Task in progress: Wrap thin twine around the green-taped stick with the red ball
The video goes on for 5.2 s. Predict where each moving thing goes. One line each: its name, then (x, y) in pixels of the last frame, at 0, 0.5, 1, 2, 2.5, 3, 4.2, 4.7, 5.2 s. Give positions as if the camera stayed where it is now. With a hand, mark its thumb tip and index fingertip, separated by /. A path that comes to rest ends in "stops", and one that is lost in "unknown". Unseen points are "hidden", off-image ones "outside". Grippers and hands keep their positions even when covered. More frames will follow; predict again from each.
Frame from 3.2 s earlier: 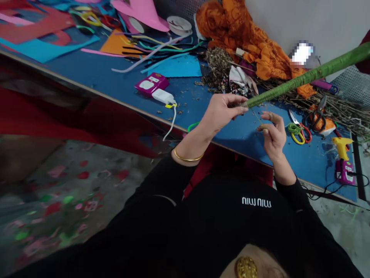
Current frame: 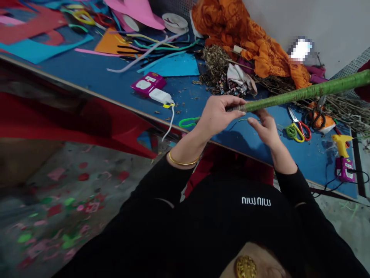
green-taped stick with red ball: (283, 98) (280, 104) (279, 107) (258, 119) (247, 109) (275, 108) (291, 107) (282, 115) (277, 119)
left hand: (244, 114)/(246, 106) (247, 115)/(250, 108) (248, 117)/(251, 111) (245, 121)/(250, 118) (232, 114)/(235, 109) (237, 119)/(239, 114) (255, 123)/(256, 117) (253, 123)/(257, 118) (251, 124)/(255, 119)
right hand: (248, 118)/(247, 119) (262, 123)/(253, 131) (257, 128)/(253, 137) (253, 91)/(256, 104) (336, 96)/(334, 95) (308, 106)/(315, 110) (270, 120)/(264, 131) (277, 103)/(268, 114) (264, 93)/(256, 102)

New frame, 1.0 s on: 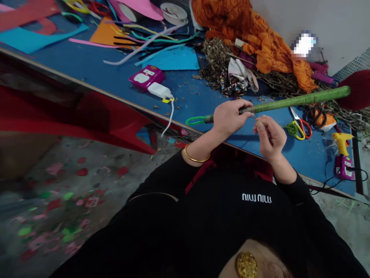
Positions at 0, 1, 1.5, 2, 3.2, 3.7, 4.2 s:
green-taped stick with red ball: (280, 103) (259, 115) (248, 105) (276, 104) (293, 104) (284, 112) (278, 115)
left hand: (249, 113)/(252, 107) (246, 117)/(251, 114) (232, 110)/(236, 104) (238, 115)/(240, 109) (256, 119)/(257, 113) (254, 120)/(258, 114) (252, 121)/(256, 115)
right hand: (259, 124)/(254, 133) (255, 86)/(257, 99) (338, 93)/(337, 92) (310, 103)/(317, 108) (272, 116)/(265, 127) (280, 98)/(270, 109) (266, 88)/(258, 97)

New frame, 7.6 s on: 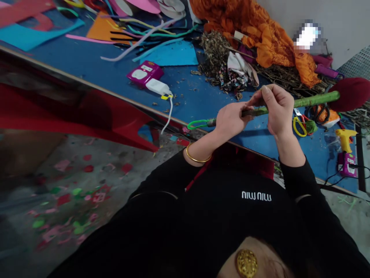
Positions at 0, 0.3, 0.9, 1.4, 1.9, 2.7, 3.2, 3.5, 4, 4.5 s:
green-taped stick with red ball: (280, 107) (274, 111) (277, 107) (267, 114) (262, 115) (248, 100) (270, 95) (292, 74) (298, 76) (295, 88)
bundle of thin green twine: (310, 126) (310, 126) (310, 125) (311, 125) (311, 125) (312, 127) (310, 116) (288, 114) (296, 108) (278, 105)
left hand: (250, 117)/(252, 112) (249, 118)/(252, 111) (249, 116)/(247, 112) (248, 117)/(251, 108) (247, 117)/(255, 110) (233, 104)/(239, 98) (224, 106)/(228, 100) (240, 101)/(242, 93) (254, 104)/(254, 98) (253, 111)/(256, 103)
right hand: (264, 83)/(256, 99) (255, 77)/(249, 92) (251, 82)/(245, 99) (249, 77)/(251, 92) (247, 84)/(250, 95) (319, 92)/(317, 96) (313, 83)/(308, 86) (283, 96)/(287, 91) (272, 109)/(263, 115) (265, 116)/(259, 125)

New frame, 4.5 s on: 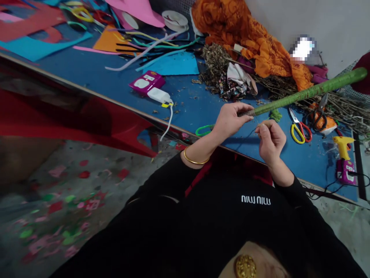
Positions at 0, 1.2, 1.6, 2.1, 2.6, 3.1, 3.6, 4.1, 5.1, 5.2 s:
green-taped stick with red ball: (292, 98) (259, 122) (252, 115) (237, 107) (255, 93) (311, 41) (309, 63) (288, 86) (275, 105) (276, 108)
bundle of thin green twine: (275, 115) hidden hidden (334, 106) (328, 105) (319, 104) (308, 103) (292, 99) hidden hidden
left hand: (252, 119)/(255, 111) (246, 122)/(252, 119) (239, 120)/(244, 114) (214, 114)/(216, 107) (206, 114)/(206, 105) (249, 88)/(251, 77) (264, 83)/(267, 76) (259, 93)/(264, 88) (262, 104)/(266, 102) (263, 108)/(269, 102)
right hand: (262, 126)/(257, 134) (249, 89)/(250, 99) (271, 98)/(274, 107) (331, 78)/(333, 79) unknown

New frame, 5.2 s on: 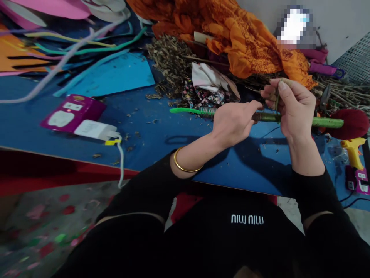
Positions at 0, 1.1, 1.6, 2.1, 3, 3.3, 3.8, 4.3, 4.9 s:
green-taped stick with red ball: (270, 117) (276, 100) (263, 102) (295, 64) (294, 63) (292, 63) (293, 74) (273, 95) (268, 106)
bundle of thin green twine: hidden (309, 122) (362, 128) hidden hidden hidden hidden (275, 132) (280, 132)
left hand: (252, 120)/(259, 109) (238, 104)/(244, 95) (230, 103)/(235, 98) (237, 98)/(241, 87) (245, 100)/(247, 90) (245, 100)/(248, 91) (246, 105)/(249, 93) (245, 108)/(250, 101) (245, 112)/(252, 105)
right hand: (277, 80)/(270, 82) outside/(368, 78) outside unknown

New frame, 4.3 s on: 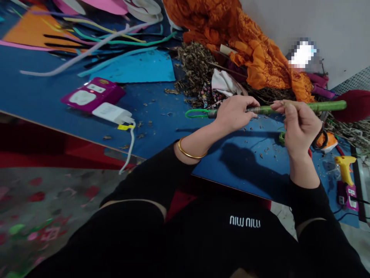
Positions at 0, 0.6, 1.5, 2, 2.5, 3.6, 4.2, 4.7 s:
green-taped stick with red ball: (280, 108) (275, 117) (275, 115) (273, 112) (295, 94) (297, 97) (290, 101) hidden
bundle of thin green twine: (282, 138) (285, 140) (288, 141) (335, 152) (311, 129) hidden hidden hidden
left hand: (254, 116)/(259, 111) (254, 119)/(260, 114) (249, 115)/(257, 107) (237, 109)/(243, 104) (248, 109)/(254, 100) (257, 112)/(262, 103) (256, 112)/(262, 105) unknown
right hand: (288, 106)/(276, 113) (280, 104)/(267, 105) (330, 104)/(332, 106) outside (319, 104)/(318, 106) (267, 119)/(263, 130) (282, 109)/(272, 119) (286, 104)/(276, 107)

